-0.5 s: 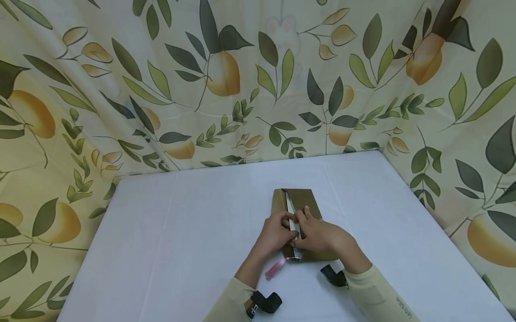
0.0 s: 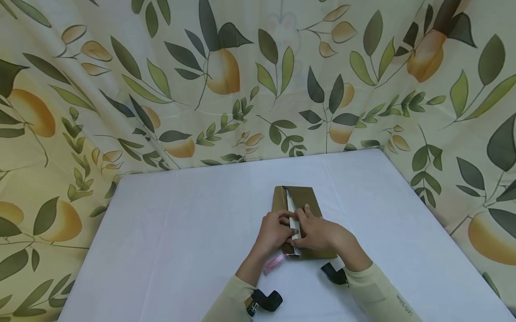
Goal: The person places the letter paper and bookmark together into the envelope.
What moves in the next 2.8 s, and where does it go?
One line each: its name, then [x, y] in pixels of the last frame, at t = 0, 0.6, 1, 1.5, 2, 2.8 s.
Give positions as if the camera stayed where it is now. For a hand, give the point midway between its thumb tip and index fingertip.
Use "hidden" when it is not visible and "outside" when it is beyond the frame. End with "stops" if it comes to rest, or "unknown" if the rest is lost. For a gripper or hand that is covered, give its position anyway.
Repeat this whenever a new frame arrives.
left hand: [305, 224] [306, 223] [307, 222] [299, 215] [291, 212] [290, 213]

